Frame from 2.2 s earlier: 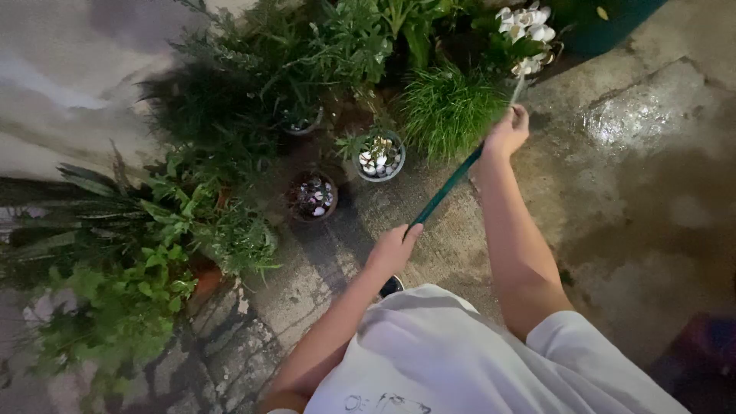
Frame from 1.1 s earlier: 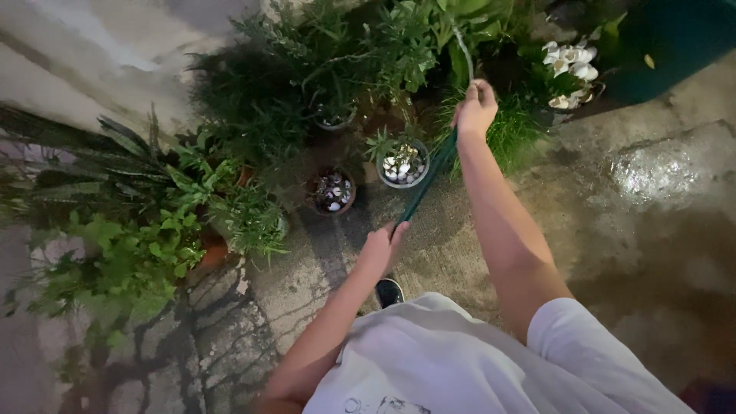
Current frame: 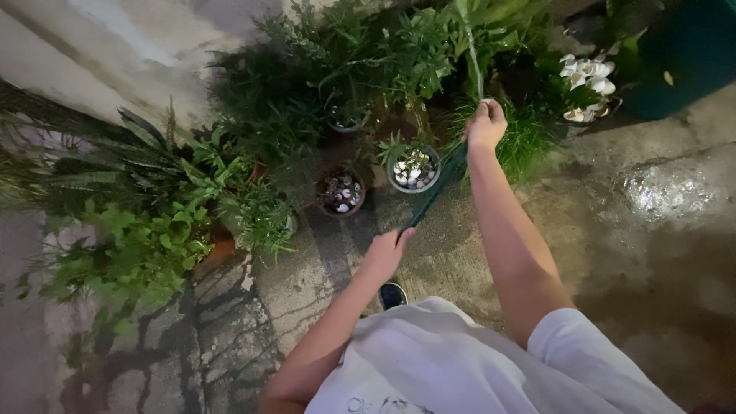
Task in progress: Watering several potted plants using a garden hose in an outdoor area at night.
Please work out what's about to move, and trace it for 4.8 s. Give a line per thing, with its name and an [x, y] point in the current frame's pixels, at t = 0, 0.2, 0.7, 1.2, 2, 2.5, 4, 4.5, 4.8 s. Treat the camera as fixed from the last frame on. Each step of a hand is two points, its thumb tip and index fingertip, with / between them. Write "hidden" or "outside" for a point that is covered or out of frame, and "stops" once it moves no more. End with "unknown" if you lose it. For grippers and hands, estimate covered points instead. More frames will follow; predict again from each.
green garden hose: [437, 190] [444, 181] [448, 200] [401, 191] [198, 316] [186, 331] [117, 344] [82, 373] [66, 368]
left hand: [412, 231]/[404, 247] [417, 226]/[410, 242] [432, 248]/[408, 261] [384, 256]/[376, 259] [157, 396]/[153, 397] [145, 399]/[143, 394] [84, 392]/[86, 385] [55, 407]/outside [30, 406]/[34, 408]
right hand: [484, 98]/[480, 98] [498, 84]/[496, 80] [504, 112]/[501, 112] [433, 83]/[429, 85] [231, 193]/[227, 190] [204, 237]/[208, 241] [151, 271]/[149, 268] [124, 306]/[124, 306] [110, 303]/[107, 301]

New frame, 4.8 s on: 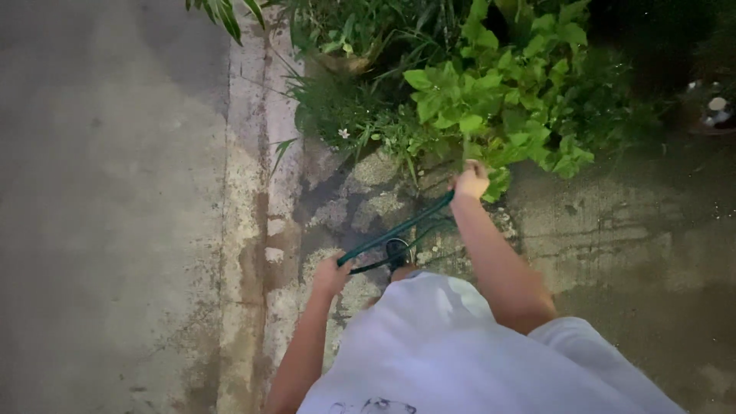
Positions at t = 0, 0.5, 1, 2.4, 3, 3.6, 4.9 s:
green garden hose: [399, 229] [357, 219] [338, 225] [322, 212] [313, 213] stops
left hand: [353, 262]/[347, 266] [309, 247]/[304, 250] [299, 247]/[291, 242] [281, 216]/[280, 215] [273, 218]/[270, 218] stops
right hand: [469, 163]/[466, 159] [418, 161]/[412, 158] [399, 169]/[399, 166] [389, 173]/[388, 171] [378, 176]/[377, 173] [375, 178]/[372, 176] [373, 174]/[370, 175]

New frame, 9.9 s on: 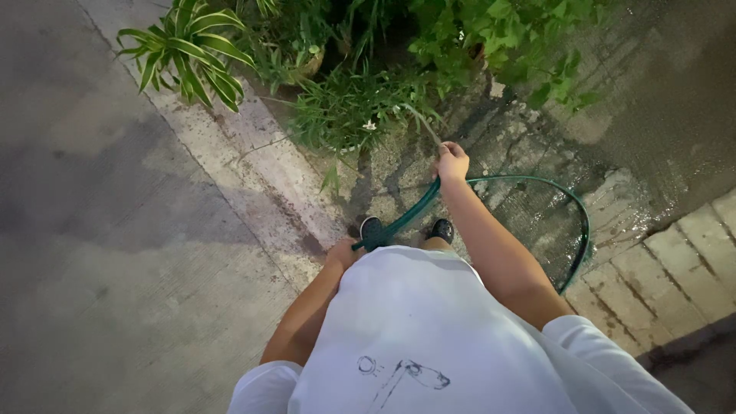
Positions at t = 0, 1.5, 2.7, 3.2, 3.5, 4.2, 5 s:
green garden hose: [407, 215] [405, 213] [419, 144] [434, 139] [428, 144] [403, 157] [399, 158]
left hand: [366, 249]/[364, 247] [365, 247]/[361, 246] [398, 192]/[390, 193] [405, 197]/[397, 197] [399, 201]/[394, 196] [381, 203]/[377, 202] [377, 208]/[374, 209]
right hand: [443, 144]/[438, 145] [440, 139]/[436, 138] [444, 25]/[442, 23] [459, 23]/[455, 22] [454, 28]/[450, 26] [431, 48]/[430, 47] [426, 50]/[424, 47]

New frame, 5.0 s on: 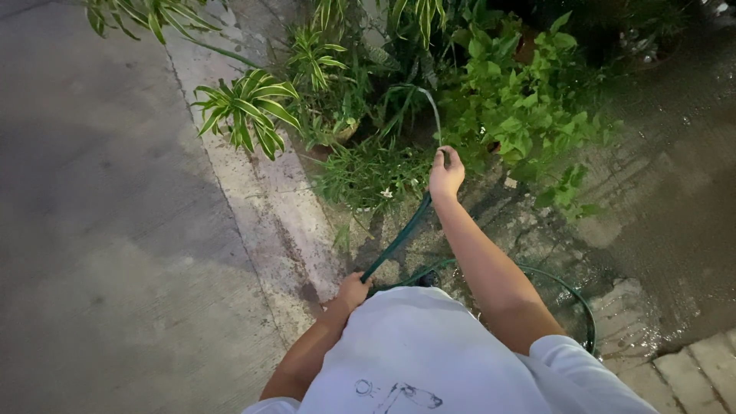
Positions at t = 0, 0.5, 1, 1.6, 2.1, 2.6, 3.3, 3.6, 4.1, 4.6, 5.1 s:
green garden hose: [401, 236] [401, 237] [402, 237] [403, 239] [407, 219] [409, 216] [402, 216] [399, 224] [392, 227] stops
left hand: [373, 278]/[370, 278] [373, 280]/[372, 281] [374, 279]/[368, 278] [375, 278]/[368, 277] [395, 269]/[383, 274] [402, 268]/[397, 267] [375, 246]/[364, 230] [377, 266]/[367, 241] [380, 262]/[374, 238] [381, 255]/[377, 235] [381, 252]/[377, 238]
right hand: [439, 150]/[438, 147] [438, 152]/[436, 150] [439, 151]/[437, 148] [441, 154]/[439, 150] [437, 138]/[436, 135] [440, 133]/[440, 130] [436, 131]/[435, 128] [425, 142]/[425, 139] [422, 147]/[424, 143] stops

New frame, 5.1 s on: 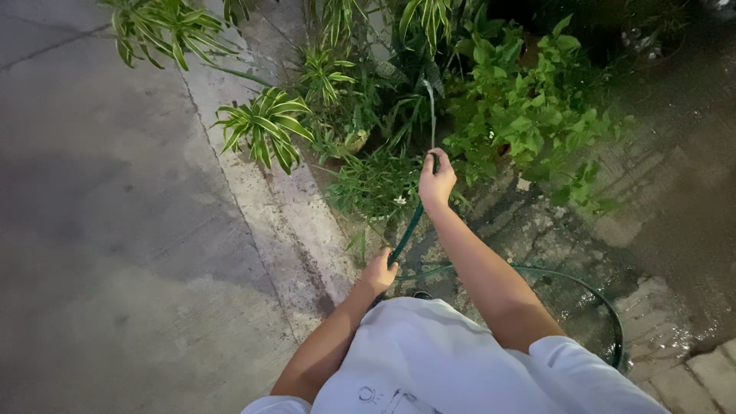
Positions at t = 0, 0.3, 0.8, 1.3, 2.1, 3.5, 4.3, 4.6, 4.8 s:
green garden hose: [407, 233] [407, 235] [410, 223] [407, 245] [400, 251] [290, 287] [292, 283] stops
left hand: [397, 262]/[392, 248] [395, 263]/[392, 250] [402, 250]/[395, 241] [404, 286]/[402, 276] [406, 277]/[400, 281] [291, 309]/[289, 313] [285, 307]/[284, 310] stops
right hand: [429, 155]/[429, 151] [428, 158]/[428, 156] [428, 138]/[428, 131] [388, 173]/[386, 170] [379, 181]/[376, 179] [290, 215]/[294, 206] [304, 214]/[306, 207] stops

